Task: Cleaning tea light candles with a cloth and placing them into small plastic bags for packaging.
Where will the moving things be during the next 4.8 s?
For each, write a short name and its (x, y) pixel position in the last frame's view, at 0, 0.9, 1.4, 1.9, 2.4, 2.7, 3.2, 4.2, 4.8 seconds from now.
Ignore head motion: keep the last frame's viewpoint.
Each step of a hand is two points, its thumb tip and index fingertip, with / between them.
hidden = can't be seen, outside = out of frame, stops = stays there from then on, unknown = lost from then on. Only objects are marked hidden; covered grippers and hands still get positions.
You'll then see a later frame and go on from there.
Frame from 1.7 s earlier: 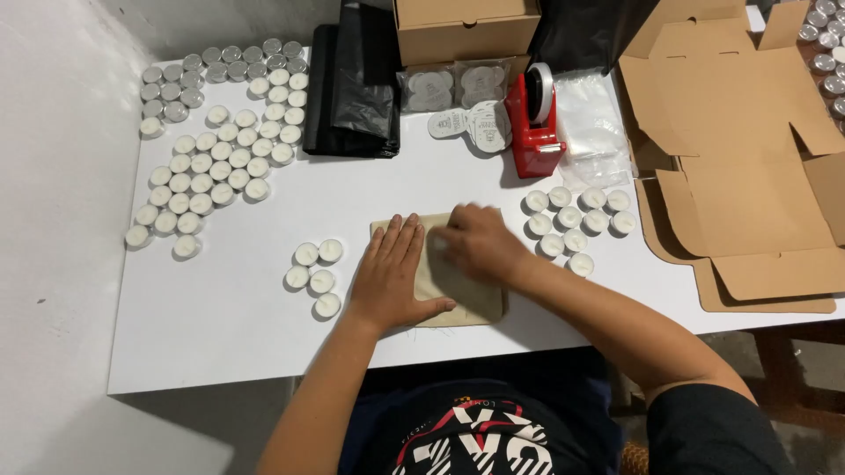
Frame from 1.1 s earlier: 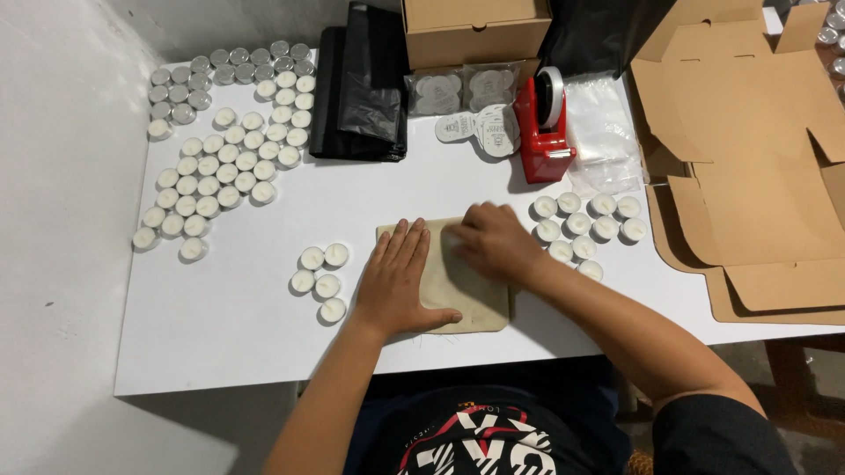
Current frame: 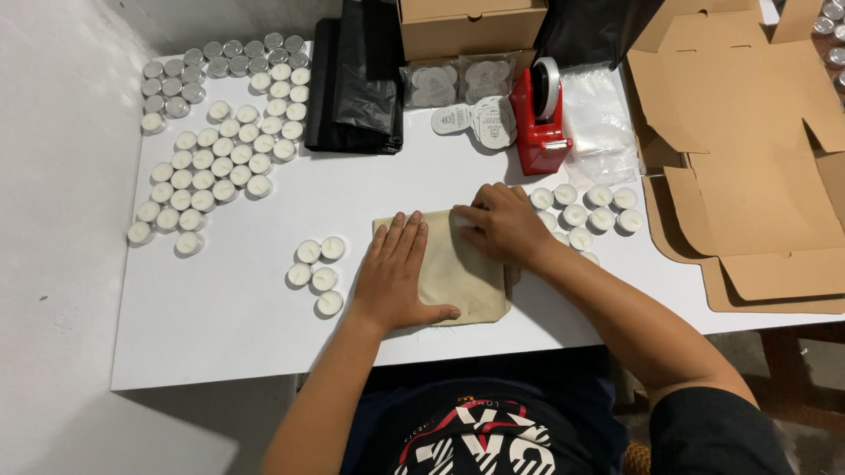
white tea light candle: (461, 222) (434, 288) (457, 216) (435, 273) (445, 257) (431, 293) (463, 219) (445, 262) (430, 292)
left hand: (458, 313)/(425, 226) (440, 309)/(424, 223) (455, 317)/(424, 226) (446, 316)/(425, 223) (456, 322)/(424, 225) (441, 316)/(425, 223) (458, 321)/(425, 226) (458, 320)/(425, 224) (447, 316)/(424, 223)
right hand: (462, 233)/(458, 212) (436, 299)/(433, 284) (462, 228)/(454, 207) (439, 285)/(432, 265) (448, 268)/(444, 249) (433, 305)/(424, 285) (465, 230)/(459, 209) (446, 274)/(443, 253) (434, 299)/(429, 283)

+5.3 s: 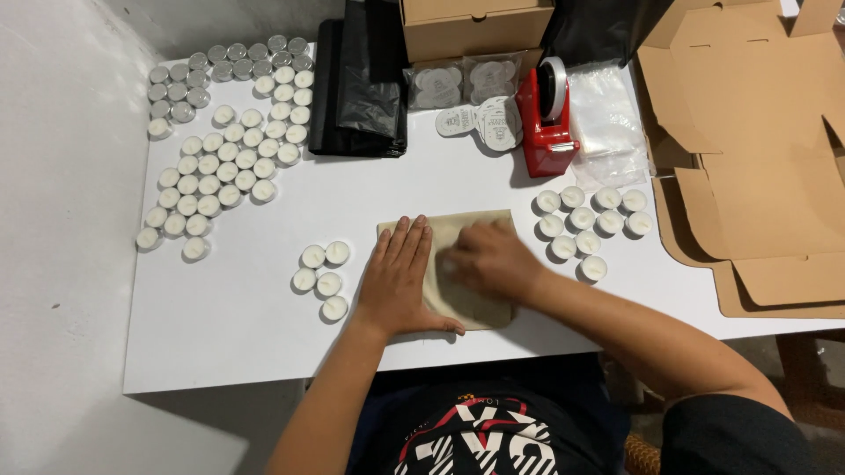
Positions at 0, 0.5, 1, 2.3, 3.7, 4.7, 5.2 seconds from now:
white tea light candle: (450, 264) (464, 233) (437, 293) (455, 237) (450, 244) (452, 259) (457, 293)
right hand: (449, 273)/(448, 255) (467, 242)/(467, 227) (440, 301)/(432, 283) (451, 247)/(455, 226) (449, 256)/(446, 229) (450, 257)/(446, 245) (459, 307)/(454, 289)

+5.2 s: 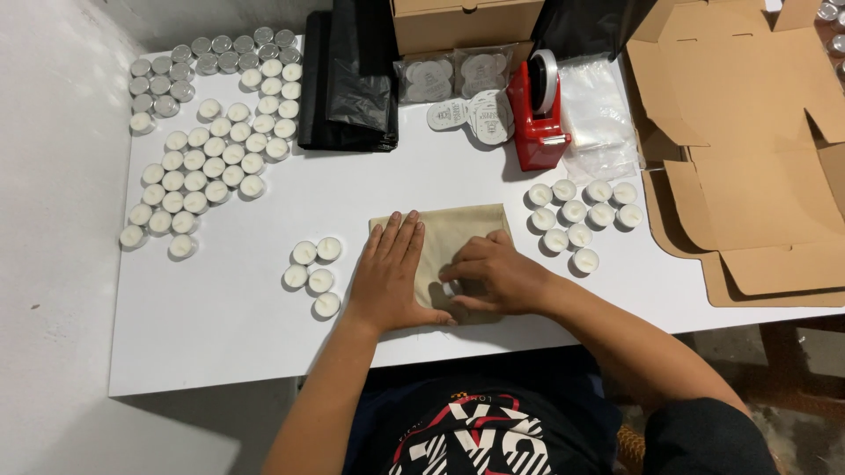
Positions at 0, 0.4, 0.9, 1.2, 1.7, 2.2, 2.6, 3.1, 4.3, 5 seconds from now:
beige folded cloth: (437, 265) (437, 265) (437, 265) (439, 269) (437, 266) (420, 267) (376, 263) (343, 265) stops
white tea light candle: (450, 286) (554, 274) stops
left hand: (457, 322)/(422, 224) (459, 317)/(422, 227) (456, 294)/(419, 226) (415, 239)/(407, 215) (421, 221)/(403, 222) (401, 228)/(392, 224) (349, 227)/(345, 221) (314, 229)/(305, 215) (342, 265)/(340, 263) (419, 239)/(397, 212)
right hand: (452, 301)/(447, 283) (549, 282)/(552, 260) (513, 299)/(512, 275) (463, 321)/(462, 283) (446, 338)/(452, 269) (428, 344)/(431, 275) (427, 338)/(427, 281) (427, 338)/(427, 283) (440, 340)/(432, 293) (615, 169)/(607, 141)

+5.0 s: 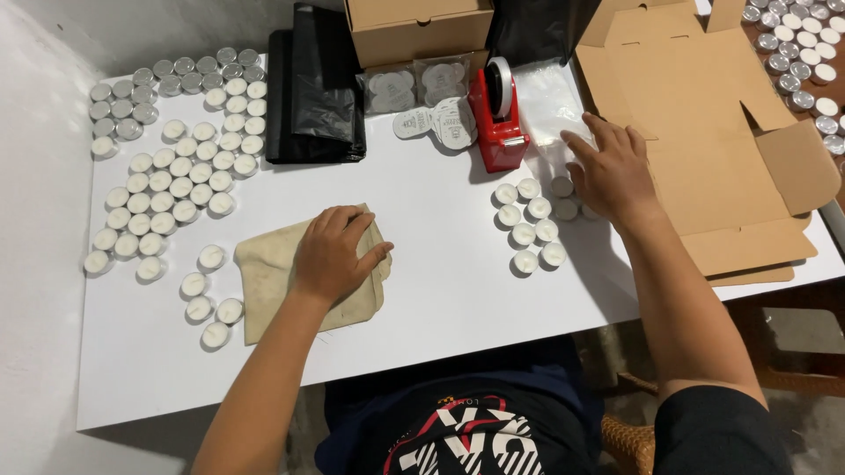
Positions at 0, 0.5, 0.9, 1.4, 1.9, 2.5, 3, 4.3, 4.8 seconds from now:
white tea light candle: (526, 261) (526, 261) (526, 261) (526, 261) (526, 261) (515, 265) (506, 269) (464, 255) (464, 247)
small clear plastic bag: (554, 125) (552, 123) (557, 129) (569, 156) (542, 192) (418, 252) (423, 237) (423, 236) (426, 231)
left hand: (391, 243)/(368, 219) (385, 240)/(366, 223) (385, 240)/(367, 223) (385, 241)/(368, 224) (413, 244)/(390, 208) (421, 237)/(421, 242) (441, 274)/(443, 250) (431, 265)/(434, 261) (441, 277)/(444, 264)
right hand: (575, 166)/(565, 139) (572, 140)/(572, 145) (575, 148)/(578, 146) (591, 162)/(591, 155) (556, 193)/(561, 181) (517, 257)/(515, 235) (507, 284)/(501, 268) (462, 280)/(458, 265) (470, 273)/(467, 259)

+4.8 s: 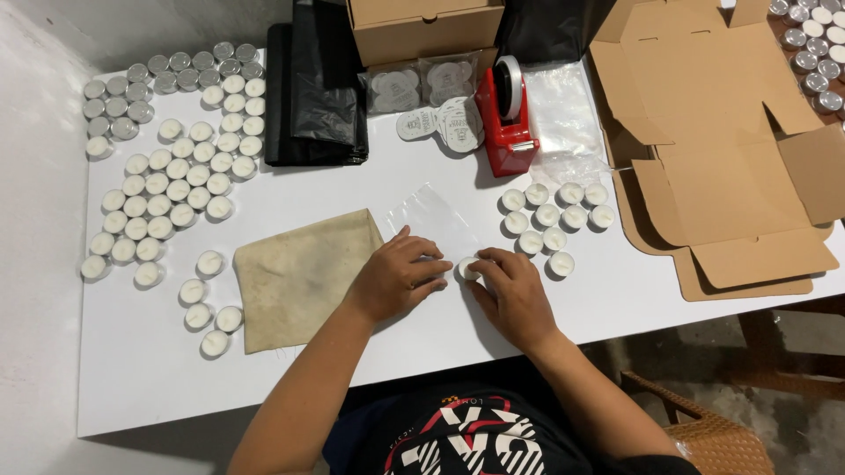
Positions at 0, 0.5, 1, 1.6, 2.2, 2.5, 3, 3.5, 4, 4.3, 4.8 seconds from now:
white tea light candle: (469, 268) (475, 266) (441, 225) stops
white tea light candle: (561, 264) (561, 264) (561, 264) (561, 269) (465, 271) (457, 259) (425, 239) stops
white tea light candle: (531, 241) (531, 241) (531, 241) (531, 241) (531, 241) (531, 241) (531, 241) (526, 241) (466, 268) (465, 259) (443, 226)
white tea light candle: (553, 239) (553, 239) (553, 239) (553, 239) (553, 239) (553, 239) (553, 239) (553, 239) (553, 239) (553, 239) (530, 251)
left hand: (443, 283)/(447, 270) (444, 280)/(450, 279) (443, 276)/(450, 277) (447, 285)/(438, 272) (446, 266)/(442, 266) stops
right hand: (474, 280)/(471, 265) (484, 284)/(478, 266) (486, 281)/(480, 263) (553, 274)/(559, 262) (462, 284)/(464, 271) (467, 279)/(463, 269) (468, 283)/(462, 264) (527, 257)/(525, 239) (473, 278)/(471, 272) (473, 282)/(469, 275) (516, 257)/(515, 238)

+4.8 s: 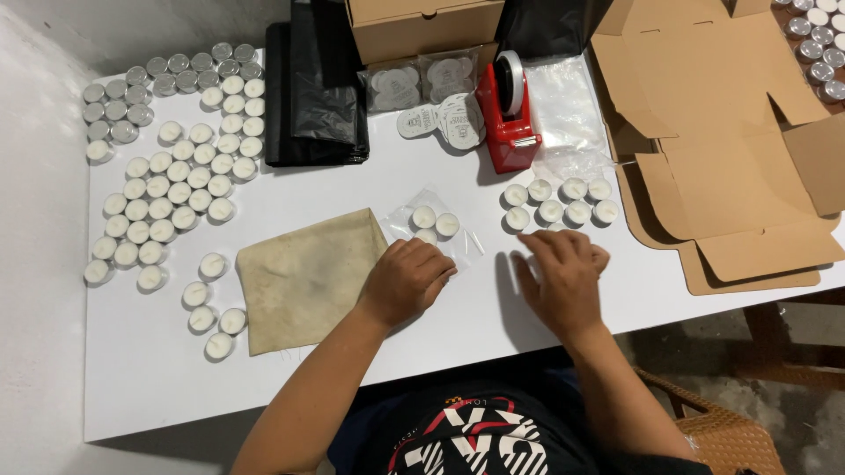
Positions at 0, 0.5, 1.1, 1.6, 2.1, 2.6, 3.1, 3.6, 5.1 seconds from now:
white tea light candle: (424, 216) (424, 216) (424, 216) (428, 213) (440, 223) (443, 222) (443, 223) (443, 223) (429, 213)
white tea light candle: (425, 237) (425, 237) (425, 237) (410, 230) (419, 234) (418, 227) (420, 229) (420, 229) (408, 223)
white tea light candle: (446, 224) (446, 224) (446, 224) (445, 229) (454, 241) (451, 245) (450, 246) (450, 246) (444, 231)
white tea light candle: (533, 248) (512, 260) (455, 263) (429, 241) (435, 248) (432, 248) (429, 247) (429, 247) hidden
round white paper label: (417, 121) (417, 121) (417, 121) (417, 121) (417, 121) (417, 121) (420, 122) (462, 296) (433, 247)
left hand: (450, 270)/(449, 267) (449, 265)/(446, 263) (449, 267)/(448, 265) (448, 272)/(449, 270) (453, 280)/(449, 279) (431, 278)/(438, 272) (435, 276)/(444, 276) (445, 268)/(447, 267) (440, 267)/(440, 259)
right hand: (519, 255)/(518, 236) (515, 273)/(511, 262) (474, 278)/(478, 273) (469, 283)/(466, 267) (476, 271)/(469, 263) (457, 200)/(453, 186) (428, 127)/(423, 129) (480, 295)/(472, 301) (453, 270)/(460, 254)

